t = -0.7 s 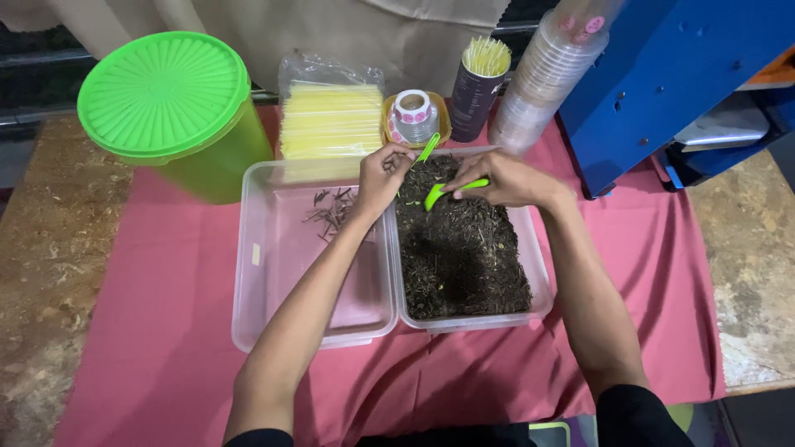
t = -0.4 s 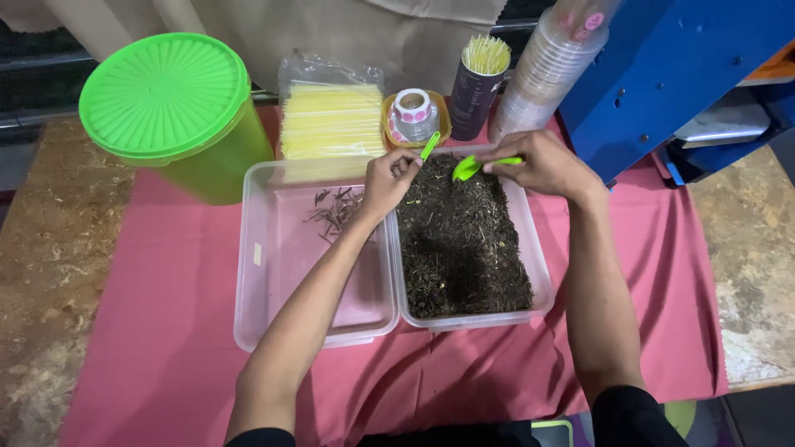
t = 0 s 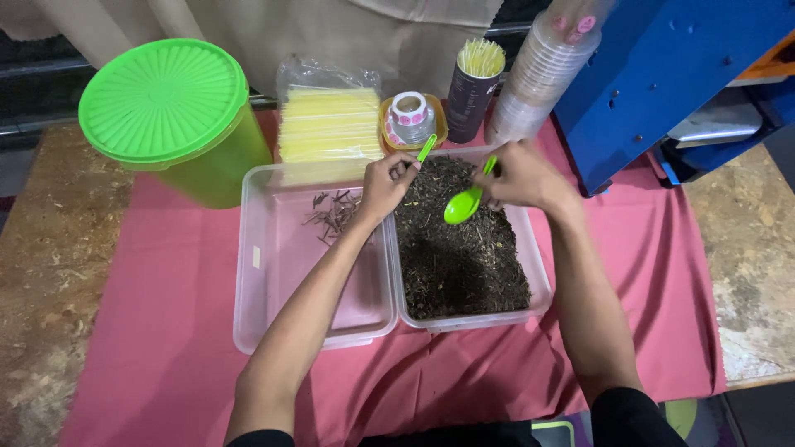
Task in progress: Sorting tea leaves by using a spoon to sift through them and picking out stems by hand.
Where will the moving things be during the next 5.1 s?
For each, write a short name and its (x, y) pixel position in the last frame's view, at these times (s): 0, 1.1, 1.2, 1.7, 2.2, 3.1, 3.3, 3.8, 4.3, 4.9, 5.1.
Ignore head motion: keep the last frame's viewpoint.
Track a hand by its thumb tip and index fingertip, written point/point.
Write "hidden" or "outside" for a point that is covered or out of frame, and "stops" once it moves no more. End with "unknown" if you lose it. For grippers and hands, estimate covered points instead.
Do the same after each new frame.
green plastic spoon: (472, 194) (446, 195) (448, 187) (462, 170) (462, 172) (462, 172) (465, 166) (463, 165) (461, 168) (466, 161) (467, 158)
left hand: (419, 169)/(421, 166) (416, 168)/(419, 165) (416, 165)/(419, 164) (425, 184)/(429, 166) (427, 186)/(432, 178) (421, 178)/(423, 174) (420, 180)/(422, 176) (410, 169)/(410, 163) (415, 169)/(415, 167) (423, 172)/(421, 170) (425, 173)/(422, 173)
right hand: (471, 187)/(471, 189) (444, 187)/(440, 191) (455, 173)/(450, 177) (474, 154)/(470, 160) (470, 158)/(467, 167) (475, 149)/(470, 168) (479, 147)/(474, 165) (480, 145)/(475, 164) (477, 150)/(472, 168) (476, 144)/(475, 155) (471, 149)/(470, 149)

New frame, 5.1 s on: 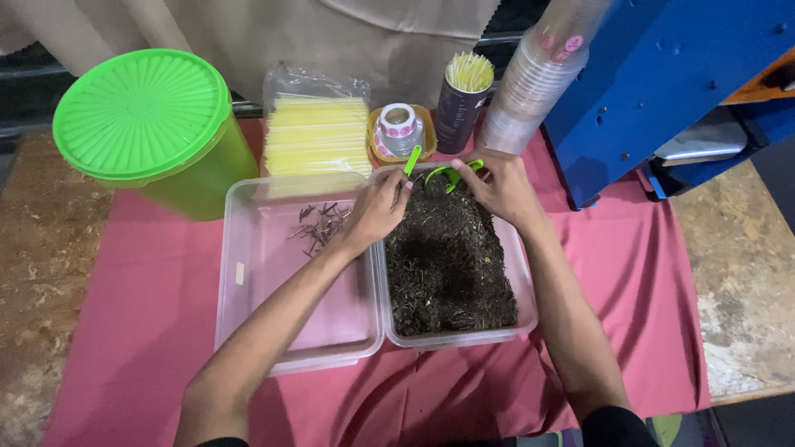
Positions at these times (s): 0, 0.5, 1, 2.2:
right hand: (457, 165)/(456, 165) (463, 152)/(468, 154) (471, 153)/(474, 162) (467, 157)/(467, 164)

